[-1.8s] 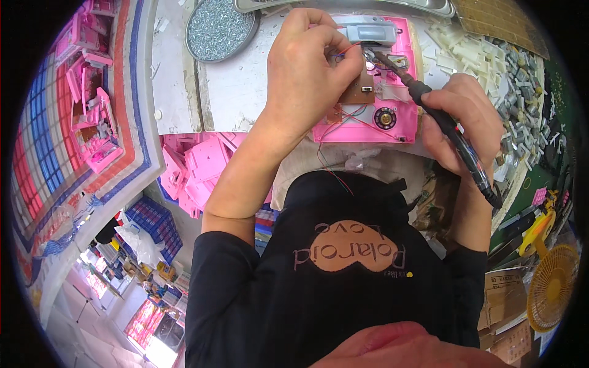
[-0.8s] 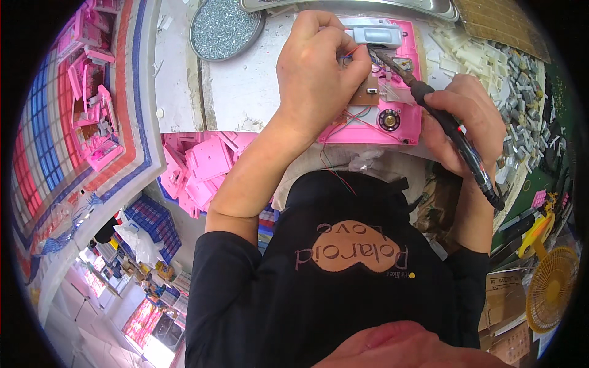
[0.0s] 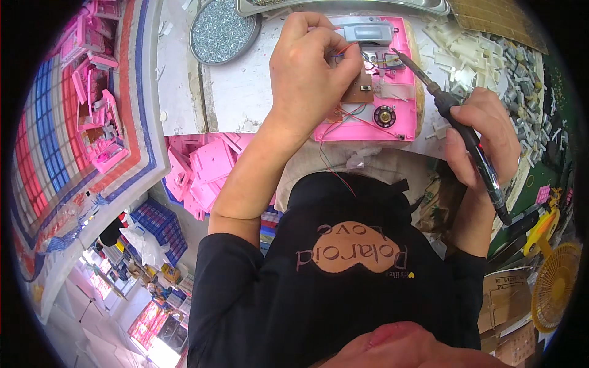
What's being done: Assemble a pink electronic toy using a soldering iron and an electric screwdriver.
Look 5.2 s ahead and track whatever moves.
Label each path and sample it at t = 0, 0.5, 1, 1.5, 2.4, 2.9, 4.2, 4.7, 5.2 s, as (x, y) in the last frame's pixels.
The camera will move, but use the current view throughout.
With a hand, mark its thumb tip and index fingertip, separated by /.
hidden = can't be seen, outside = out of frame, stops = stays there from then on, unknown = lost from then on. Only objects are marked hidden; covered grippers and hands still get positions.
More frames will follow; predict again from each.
black soldering iron: (457, 121) (477, 116) (433, 76) (463, 103) (424, 90) (489, 149) (474, 157) (464, 159) (460, 156)
left hand: (351, 50)/(342, 48) (379, 91)/(389, 79) (385, 84)/(383, 75) (382, 92)/(385, 84) (376, 86)/(378, 78) (378, 105)/(377, 99) (375, 104)/(375, 98) (377, 110)/(377, 104) (378, 111)/(378, 105)
right hand: (449, 125)/(457, 106) (469, 123)/(480, 104) (405, 80)/(411, 39) (442, 103)/(454, 73) (400, 89)/(407, 52) (485, 151)/(494, 128) (468, 162)/(474, 141) (458, 164)/(463, 143) (449, 159)/(451, 139)

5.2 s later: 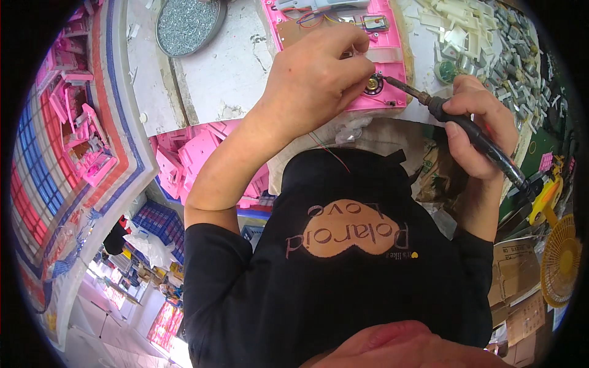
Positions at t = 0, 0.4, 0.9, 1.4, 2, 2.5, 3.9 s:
black soldering iron: (460, 121) (460, 119) (547, 175) hidden hidden hidden hidden
left hand: (363, 78)/(363, 72) (361, 78)/(364, 72) (353, 79)/(357, 73) (351, 71)/(359, 65) (336, 78)/(354, 67) (338, 69)/(356, 54) (359, 31)/(365, 19)
right hand: (447, 125)/(448, 104) (448, 121)/(448, 98) (549, 175)/(554, 156) unknown

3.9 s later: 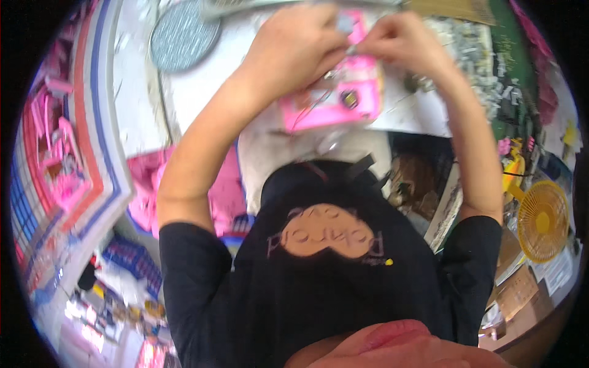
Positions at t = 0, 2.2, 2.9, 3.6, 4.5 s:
pink plastic back cover: hidden hidden (342, 54) (322, 67) (322, 68)
left hand: (339, 55)/(344, 44) (329, 23)/(338, 15) (317, 67)/(275, 15) (310, 101)/(272, 59) (185, 40)/(178, 49)

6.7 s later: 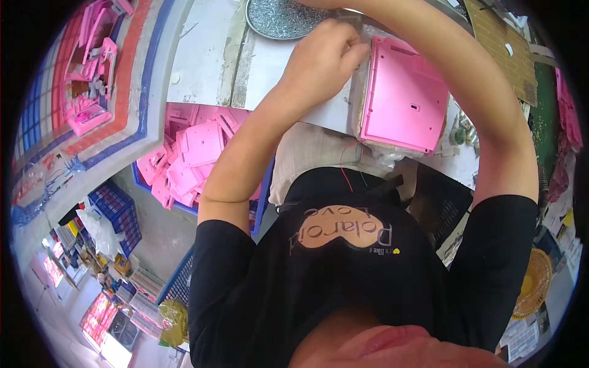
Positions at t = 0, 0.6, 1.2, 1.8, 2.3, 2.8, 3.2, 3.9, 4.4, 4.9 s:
dark grey electric screwdriver: hidden hidden hidden hidden hidden hidden (539, 191) (534, 158) (516, 213) (503, 213)
left hand: (365, 50)/(357, 47) (352, 39)/(328, 36) (295, 12)/(284, 11) (426, 132)/(430, 124) (308, 20)/(293, 10) (279, 4)/(270, 3) (411, 123)/(418, 118) (304, 13)/(295, 11) (363, 56)/(351, 59) (401, 114)/(400, 115)
right hand: outside (424, 36)/(425, 30) (438, 102)/(443, 100) (457, 106)/(461, 97) unknown

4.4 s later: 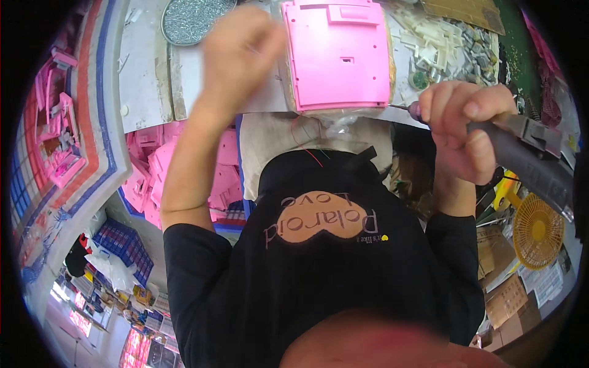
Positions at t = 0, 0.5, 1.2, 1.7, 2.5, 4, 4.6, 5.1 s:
dark grey electric screwdriver: (502, 147) (484, 151) (475, 55) outside outside outside (329, 23) (335, 43)
left hand: (275, 29)/(264, 37) (337, 73)/(335, 74) (340, 77)/(336, 79) (341, 81)/(335, 84) (296, 48)/(293, 38) (286, 46)/(279, 43) (285, 67)/(280, 65) (288, 82)/(282, 81)
right hand: (475, 149)/(474, 107) (424, 135)/(439, 127) (397, 51)/(416, 45) outside outside outside (313, 33)/(271, 23) (272, 79)/(279, 61)

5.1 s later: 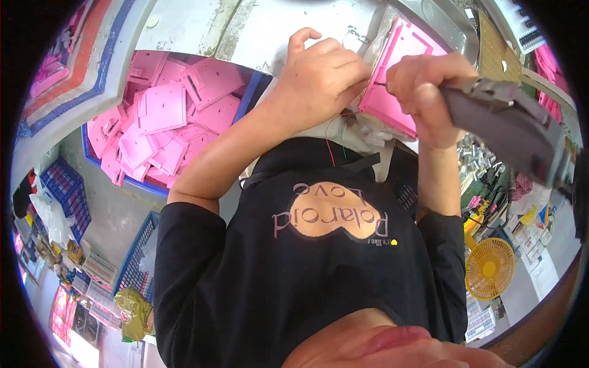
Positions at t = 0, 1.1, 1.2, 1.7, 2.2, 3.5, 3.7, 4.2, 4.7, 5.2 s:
pink plastic back cover: (401, 79) (401, 79) (401, 79) (401, 79) (415, 87) hidden hidden hidden hidden hidden
dark grey electric screwdriver: (483, 110) (513, 189) (533, 190) (523, 146) (528, 181) (547, 162) (549, 175) (553, 150) hidden hidden
pink toy housing with circuit board: hidden hidden hidden hidden hidden hidden hidden hidden (396, 59) (398, 80)
left hand: (362, 83)/(361, 79) (373, 96)/(400, 89) (390, 98)/(417, 95) (399, 101)/(421, 96) (425, 55)/(430, 42) unknown
right hand: (419, 91)/(423, 80) (492, 177)/(493, 145) (528, 176)/(535, 149) (503, 116)/(492, 121) (539, 195)/(539, 186) (528, 160)/(543, 140) (528, 168)/(543, 153) (531, 152)/(552, 154) (462, 70)/(426, 42) (419, 92)/(432, 78)

